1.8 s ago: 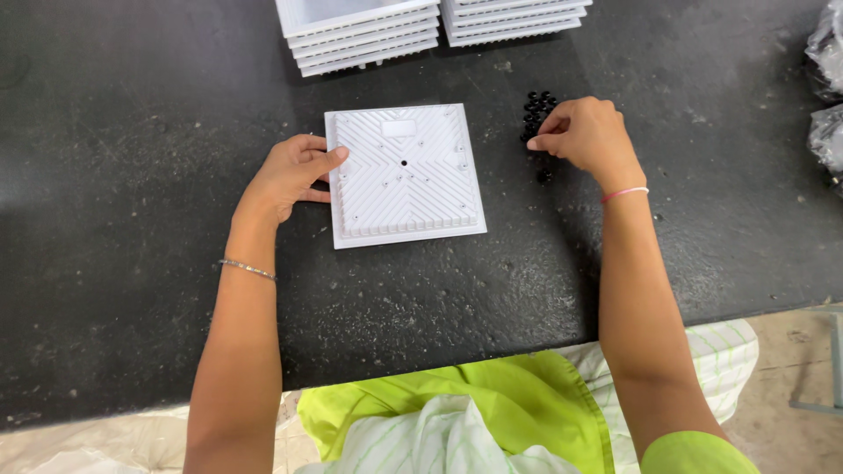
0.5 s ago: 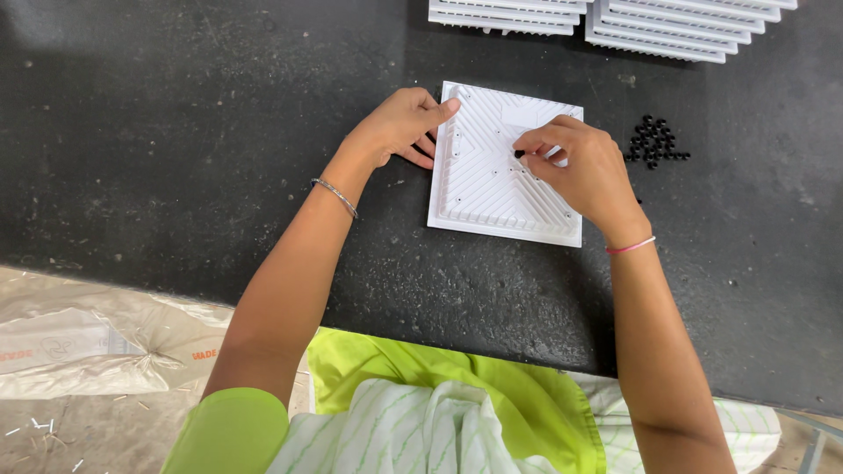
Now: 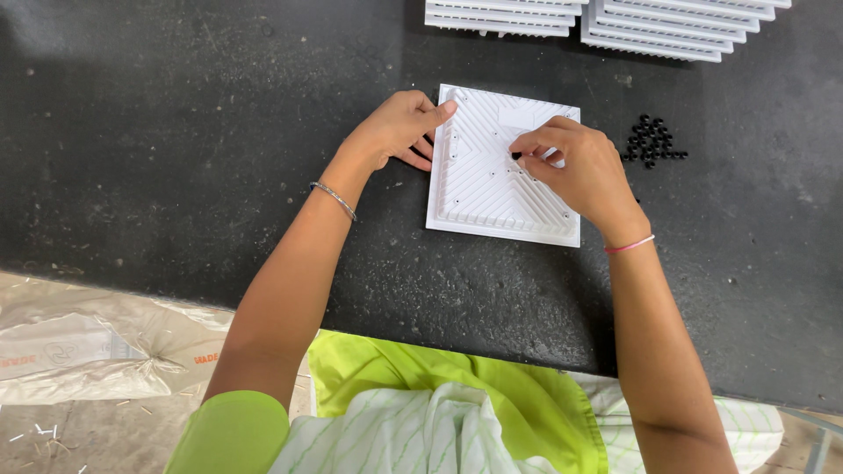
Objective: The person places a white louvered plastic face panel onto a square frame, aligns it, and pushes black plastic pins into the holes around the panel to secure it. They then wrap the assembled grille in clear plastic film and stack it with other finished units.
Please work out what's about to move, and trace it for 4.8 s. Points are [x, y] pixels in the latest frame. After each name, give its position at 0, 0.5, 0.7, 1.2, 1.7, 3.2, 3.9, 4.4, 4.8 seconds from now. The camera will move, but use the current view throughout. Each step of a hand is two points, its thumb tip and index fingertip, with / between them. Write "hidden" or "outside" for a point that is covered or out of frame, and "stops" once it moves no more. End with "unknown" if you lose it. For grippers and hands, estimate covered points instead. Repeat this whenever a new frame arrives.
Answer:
white square ribbed panel: [506, 165] [506, 165] [506, 165] [506, 165] [506, 165] [506, 165] [524, 158] [519, 146] [459, 34]
small black plastic pin: [516, 155] [516, 152] [518, 150] [519, 152] [521, 153] hidden [536, 150] [526, 148] [432, 88]
left hand: [454, 102]/[437, 125] [452, 100]/[437, 125] [453, 99]/[437, 124] [453, 100]/[438, 124] [456, 99]/[440, 124] [455, 94]/[439, 121] [461, 113]/[455, 114] [449, 92]/[449, 88] outside
right hand: [525, 160]/[516, 149] [526, 155]/[521, 143] [522, 156]/[520, 143] [526, 156]/[522, 145] [528, 159]/[523, 147] [557, 164]/[521, 155] [630, 139]/[617, 105] [593, 175]/[570, 148] [539, 131]/[540, 86]

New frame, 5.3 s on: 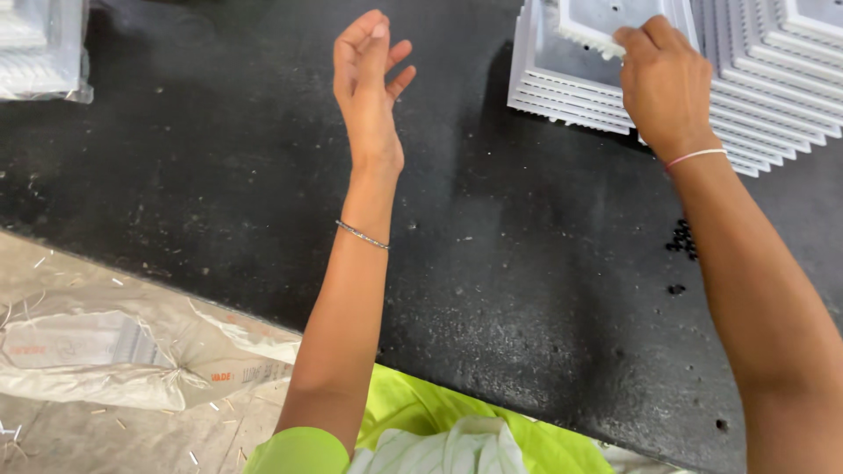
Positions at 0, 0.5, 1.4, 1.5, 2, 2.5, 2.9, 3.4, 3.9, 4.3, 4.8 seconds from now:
white square ribbed panel: [619, 16] [597, 31] [618, 28] stops
pair of white ribbed panels: hidden hidden hidden hidden hidden hidden hidden [7, 22] [188, 10] [295, 7] [314, 21]
clear plastic bag: hidden hidden hidden hidden hidden hidden hidden [7, 22] [188, 10] [295, 7] [314, 21]
plastic-wrapped pack of white panels: [20, 24] [20, 24] [20, 24] [20, 24] [7, 25] outside outside [32, 38] [221, 76] [329, 98] [352, 125]
plastic-wrapped pack of white panels: [42, 68] [42, 68] [42, 68] [42, 68] [42, 68] outside outside [72, 77] [245, 117] [333, 142] [346, 156]
small black plastic pin: [615, 8] [597, 32] [615, 33] stops
left hand: [377, 37]/[379, 20] [373, 32]/[383, 20] [403, 66]/[401, 66] [417, 68]/[412, 73] [251, 41]/[213, 54] [90, 43]/[98, 55] [97, 55]/[121, 60] [180, 58]/[184, 51] [331, 86]/[344, 101] [415, 136]/[419, 156] [304, 151]/[329, 155]
right hand: [634, 60]/[619, 44] [611, 77]/[593, 67] [556, 209]/[550, 190] [573, 217]/[565, 204] [590, 228]/[589, 224] [567, 220]/[563, 209] [561, 219]/[557, 207] [567, 225]/[560, 215] [589, 245]/[584, 234] [606, 259]/[599, 248] [619, 265]/[611, 254]

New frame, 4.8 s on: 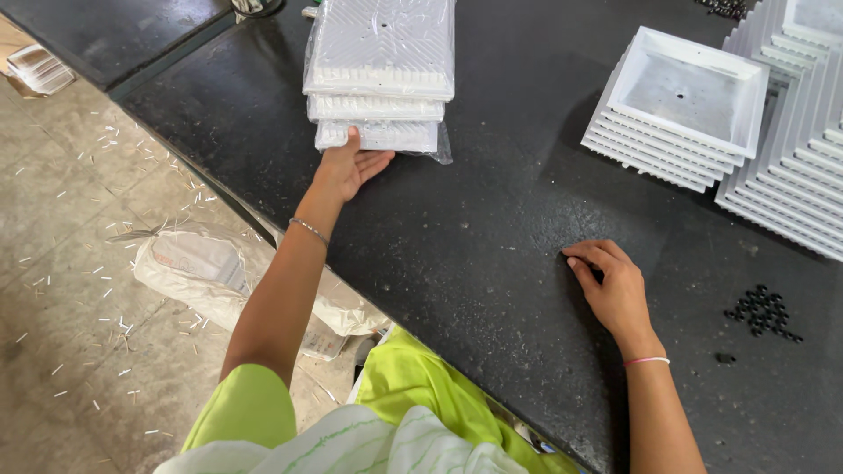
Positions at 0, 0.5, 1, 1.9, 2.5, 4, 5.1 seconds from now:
pair of white ribbed panels: [382, 37] [383, 8] [388, 6] [466, 54] [624, 269] [642, 275] [671, 278]
clear plastic bag: [382, 37] [384, 8] [388, 6] [468, 55] [636, 275] [661, 281] [697, 284]
plastic-wrapped pack of white panels: [377, 100] [376, 64] [391, 53] stops
plastic-wrapped pack of white panels: [379, 132] [377, 96] [386, 107] stops
left hand: [353, 124]/[374, 134] [359, 86]/[365, 104] [350, 7]/[315, 61] outside [729, 225]/[710, 185] [673, 246]/[701, 251] [681, 311]/[748, 273]
right hand: [571, 261]/[567, 251] [572, 261]/[568, 250] [578, 272]/[574, 258] [603, 266]/[601, 252] [674, 291]/[755, 240] [689, 290]/[730, 253] [709, 291]/[722, 291]

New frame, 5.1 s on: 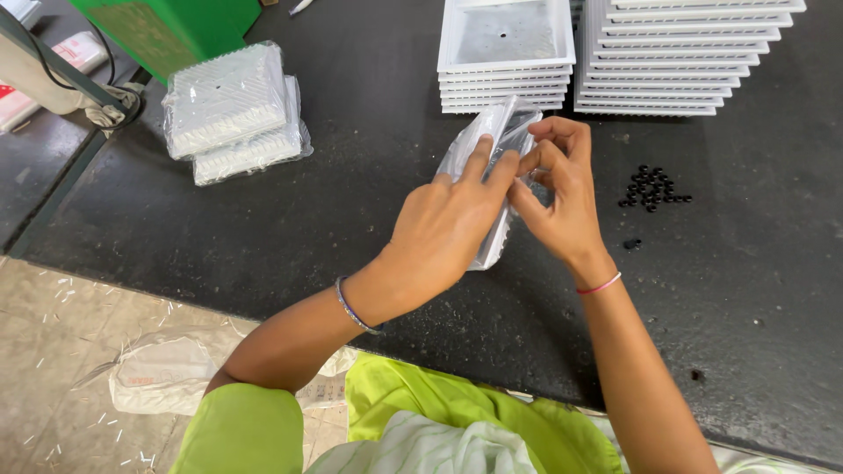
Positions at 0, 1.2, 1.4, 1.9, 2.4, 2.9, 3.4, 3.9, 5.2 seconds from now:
pair of white ribbed panels: [485, 184] [444, 212] [445, 210] [452, 214] [445, 206] [448, 210] [454, 207] [440, 201] [497, 177]
clear plastic bag: [487, 179] [449, 210] [451, 207] [461, 215] [455, 207] [468, 212] [474, 211] [457, 205] [368, 189]
left hand: [479, 207]/[501, 151] [479, 241]/[508, 174] [473, 235]/[494, 170] [488, 252]/[506, 212] [479, 245]/[492, 208] [494, 241]/[490, 237] [426, 133]/[423, 127] [414, 170]/[403, 149] [362, 135]/[330, 117]
right hand: [510, 180]/[520, 176] [497, 241]/[497, 235] [513, 223]/[514, 216] [558, 243]/[559, 242] [516, 216]/[539, 176] [577, 171]/[573, 168] [593, 178]/[594, 185] [528, 192]/[528, 208] [568, 165]/[561, 160]

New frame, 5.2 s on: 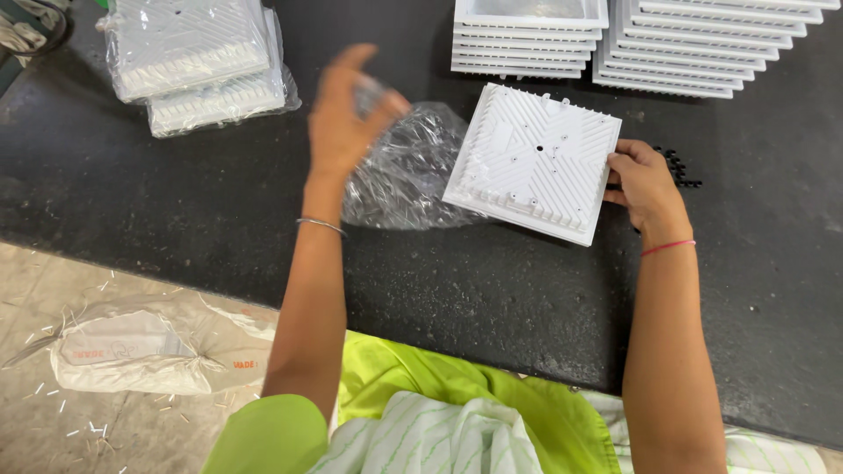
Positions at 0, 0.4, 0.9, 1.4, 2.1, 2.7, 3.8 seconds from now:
pair of white ribbed panels: [535, 161] [542, 164] [550, 155] [525, 154] [495, 144] [519, 158] [523, 158]
clear plastic bag: [406, 169] [423, 237] [94, 264] hidden hidden hidden hidden
left hand: [403, 105]/[367, 80] [434, 221]/[448, 157] [93, 292]/[71, 281] [288, 263]/[271, 264] [279, 250]/[264, 254] [252, 270]/[238, 273] [466, 124]/[471, 113]
right hand: [612, 153]/[602, 146] [617, 158]/[607, 150] [623, 156]/[613, 146] [597, 150]/[592, 144] [560, 134]/[556, 128] [607, 155]/[599, 145] [595, 156]/[595, 136]

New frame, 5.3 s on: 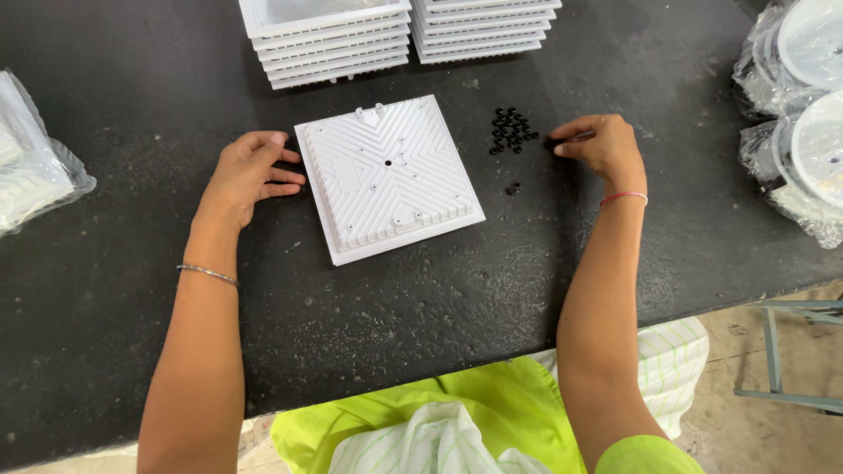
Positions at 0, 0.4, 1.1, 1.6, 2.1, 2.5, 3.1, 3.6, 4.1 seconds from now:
small black plastic pin: [551, 142] [547, 142] [545, 141] [514, 100] [370, 153] [370, 159] [369, 160] hidden hidden
right hand: [563, 153]/[559, 133] [557, 149]/[557, 133] [553, 150]/[552, 132] [518, 109]/[518, 91] [377, 158]/[364, 144] [378, 164]/[368, 151] [393, 161]/[372, 148] [414, 159]/[376, 159] [421, 158]/[383, 158]

